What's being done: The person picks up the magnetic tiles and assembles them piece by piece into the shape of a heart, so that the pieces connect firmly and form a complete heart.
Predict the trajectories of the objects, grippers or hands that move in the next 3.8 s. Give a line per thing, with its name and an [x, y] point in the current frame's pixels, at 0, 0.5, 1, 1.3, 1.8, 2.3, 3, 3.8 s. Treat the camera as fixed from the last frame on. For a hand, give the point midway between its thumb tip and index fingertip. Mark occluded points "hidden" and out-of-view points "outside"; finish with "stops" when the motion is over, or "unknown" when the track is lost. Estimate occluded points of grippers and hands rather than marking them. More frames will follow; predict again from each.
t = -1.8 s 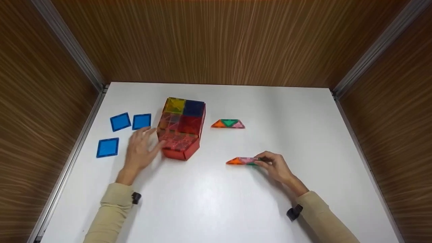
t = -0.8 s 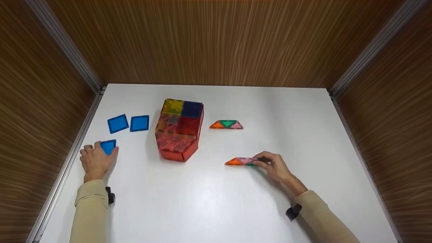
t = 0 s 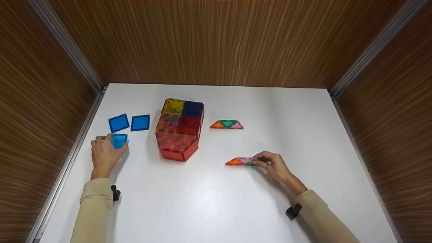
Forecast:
blue square magnetic tile: [117, 141] [138, 130] [167, 127] [190, 135] [211, 151] [215, 158] stops
orange-pink-green trapezoid of triangle tiles: [244, 161] [244, 162] [244, 162] [243, 162] [239, 165] [234, 168] stops
left hand: [124, 138] [145, 126] [175, 124] [198, 132] [218, 148] [223, 156] stops
right hand: [257, 159] [257, 160] [256, 160] [256, 160] [251, 164] [246, 165] [250, 152] [239, 120]

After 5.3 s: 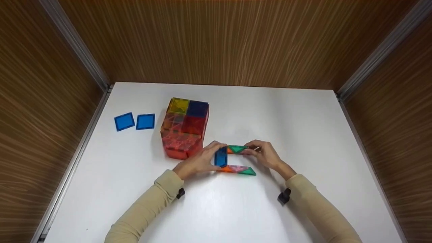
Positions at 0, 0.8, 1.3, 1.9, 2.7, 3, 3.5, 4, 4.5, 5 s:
blue square magnetic tile: [145, 122] [145, 122] [145, 122] [146, 121] [148, 124] [148, 125] [147, 126] [147, 119] [167, 112] [206, 126]
left hand: [229, 155] [216, 142] [170, 114] [152, 122] [155, 124] [155, 125] [153, 125] [154, 119] [175, 115] [212, 130]

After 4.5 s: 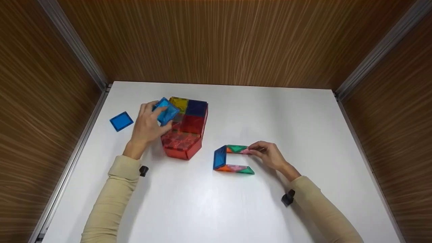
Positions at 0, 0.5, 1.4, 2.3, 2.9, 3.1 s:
blue square magnetic tile: [166, 111] [205, 125] [236, 156] [228, 156] stops
orange-pink-green trapezoid of triangle tiles: [236, 169] [236, 169] [236, 169] [231, 170] [227, 169] [227, 169]
orange-green-pink trapezoid of triangle tiles: [236, 149] [236, 149] [246, 150] [239, 151] stops
left hand: [174, 114] [211, 129] [243, 160] [235, 159] [199, 128] [178, 119]

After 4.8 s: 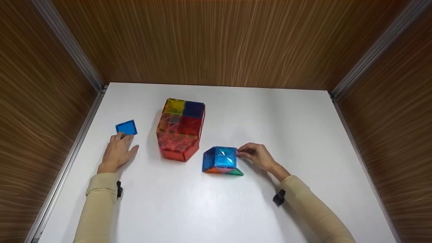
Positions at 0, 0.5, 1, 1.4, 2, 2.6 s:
blue square magnetic tile: [126, 128] [131, 131] [130, 129] [129, 129] [134, 131] [164, 119]
left hand: [139, 138] [138, 131] [139, 128] [138, 129] [140, 131] [171, 122]
right hand: [242, 152] [242, 152] [242, 152] [242, 152] [242, 152] [249, 145]

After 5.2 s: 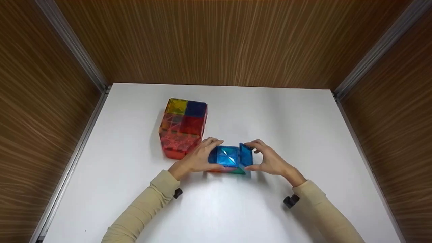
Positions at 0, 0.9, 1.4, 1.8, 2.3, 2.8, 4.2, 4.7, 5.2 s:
blue square magnetic tile: [213, 157] [211, 158] [212, 158] [213, 160] [212, 161] [213, 160] [217, 162] [220, 167] [221, 168]
blue square magnetic tile: [227, 157] [228, 156] [228, 156] [229, 158] [229, 161] [230, 163] [235, 161] stops

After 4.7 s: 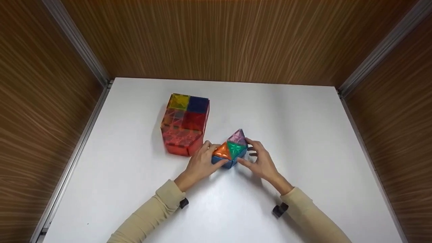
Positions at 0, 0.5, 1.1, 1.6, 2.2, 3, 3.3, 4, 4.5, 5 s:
blue square magnetic tile: [221, 163] [223, 164] [220, 160] [218, 148] [213, 136] [212, 134] [212, 134] [224, 129] [227, 126] [228, 124]
orange-green-pink trapezoid of triangle tiles: [233, 147] [232, 148] [228, 142] [224, 131] [218, 118] [215, 116] [215, 116] [222, 111] stops
large multicolored magnetic tile box: [186, 122] [186, 122] [186, 123] [186, 122] [185, 122] [186, 122] [186, 123] [196, 126] stops
left hand: [228, 153] [224, 148] [197, 129] [197, 130] [197, 130] [186, 122] [181, 120] [191, 131] [187, 122] [185, 113]
right hand: [244, 148] [241, 152] [237, 145] [232, 133] [227, 121] [224, 124] [221, 130] [230, 121] [227, 130] [218, 141]

